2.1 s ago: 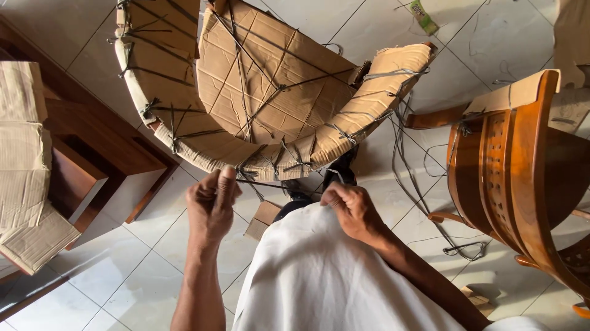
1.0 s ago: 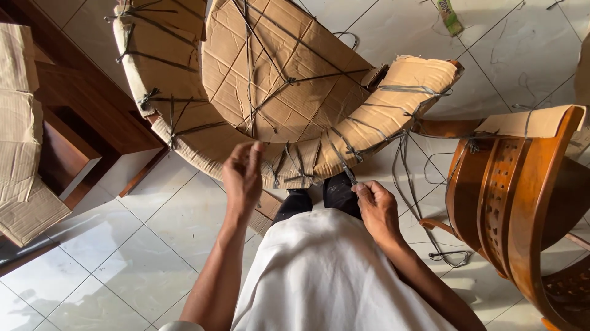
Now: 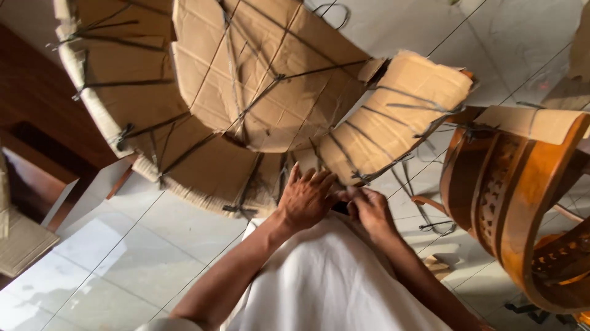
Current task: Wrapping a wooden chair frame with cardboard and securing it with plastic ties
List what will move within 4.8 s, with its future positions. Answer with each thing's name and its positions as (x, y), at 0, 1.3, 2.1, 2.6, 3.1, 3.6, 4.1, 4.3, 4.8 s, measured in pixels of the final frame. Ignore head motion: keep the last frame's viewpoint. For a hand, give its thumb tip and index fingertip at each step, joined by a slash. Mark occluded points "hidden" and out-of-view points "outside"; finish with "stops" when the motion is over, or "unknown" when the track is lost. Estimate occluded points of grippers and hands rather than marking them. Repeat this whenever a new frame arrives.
dark gray plastic tie: (339, 191) (332, 192) (308, 195) (315, 207) (274, 159) (292, 159) (301, 175) (279, 174) (314, 179)
left hand: (339, 195)/(335, 176) (323, 189)/(339, 169) (295, 140)/(300, 137) (281, 152)/(284, 150) (276, 143)/(280, 143) (287, 131)/(293, 129) (298, 171)/(302, 169) (286, 158)/(292, 158) (315, 182)/(315, 184)
right hand: (349, 189)/(344, 202) (340, 203)/(336, 200) (338, 223)/(335, 225) (331, 215)/(327, 210) (291, 176)/(286, 167) (290, 178)/(287, 175) (316, 183)/(311, 192) (321, 198)/(316, 201) (316, 198)/(315, 204)

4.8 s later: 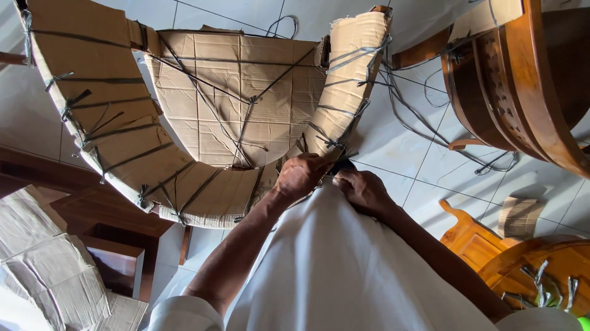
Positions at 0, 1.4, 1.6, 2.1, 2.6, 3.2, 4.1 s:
dark gray plastic tie: (328, 168) (324, 161) (323, 163) (331, 160) (326, 156) (331, 157) (337, 157)
left hand: (328, 168)/(330, 170) (323, 139)/(315, 144) (325, 139)/(326, 126) (333, 165)/(325, 160) (294, 154)/(293, 154) (325, 151)/(322, 157) (339, 165)/(336, 165)
right hand: (338, 181)/(341, 187) (331, 160)/(327, 163) (329, 164)/(326, 160) (330, 162)/(327, 162) (352, 156)/(352, 162) (362, 154)/(361, 162) (344, 159)/(340, 157)

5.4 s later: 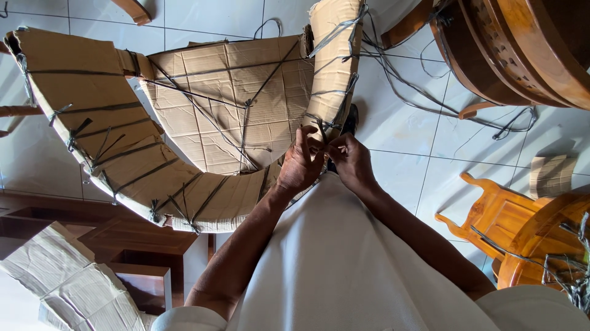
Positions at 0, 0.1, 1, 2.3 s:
left hand: (323, 155)/(315, 131) (322, 154)/(316, 131) (322, 153)/(319, 142) (292, 160)/(288, 153)
right hand: (328, 149)/(329, 148) (325, 148)/(328, 147) (332, 152)/(326, 152) (399, 172)/(397, 181)

